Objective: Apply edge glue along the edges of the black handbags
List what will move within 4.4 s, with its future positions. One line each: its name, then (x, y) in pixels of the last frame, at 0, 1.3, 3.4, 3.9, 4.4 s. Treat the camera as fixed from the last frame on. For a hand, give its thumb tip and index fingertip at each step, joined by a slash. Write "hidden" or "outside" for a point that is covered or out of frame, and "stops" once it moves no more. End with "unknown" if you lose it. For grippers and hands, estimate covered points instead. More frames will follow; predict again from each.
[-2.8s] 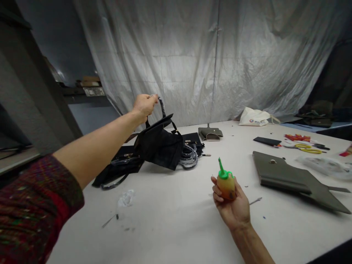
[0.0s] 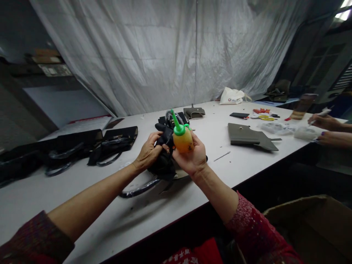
yellow glue bottle with green nozzle: (183, 139) (193, 132) (232, 163) (215, 164) (211, 165)
black handbag with wrapped handles: (164, 158) (160, 134) hidden (154, 194) (154, 197)
right hand: (187, 128)/(184, 129) (197, 120)/(179, 126) (235, 157)/(234, 157) (215, 160)/(218, 159) (210, 162)/(212, 157)

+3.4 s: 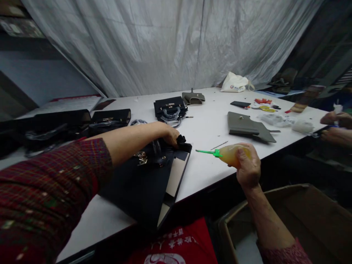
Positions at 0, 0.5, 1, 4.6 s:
yellow glue bottle with green nozzle: (233, 155) (213, 154) (209, 155) (205, 173)
right hand: (238, 148)/(236, 147) (214, 150)/(217, 149) (209, 152)/(211, 147) (204, 169)/(206, 162)

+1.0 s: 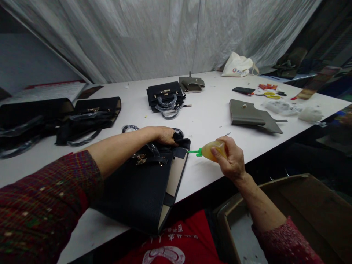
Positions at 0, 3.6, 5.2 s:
yellow glue bottle with green nozzle: (213, 151) (208, 173) (209, 193)
right hand: (213, 148)/(216, 142) (207, 169)/(209, 160) (208, 194)/(210, 181)

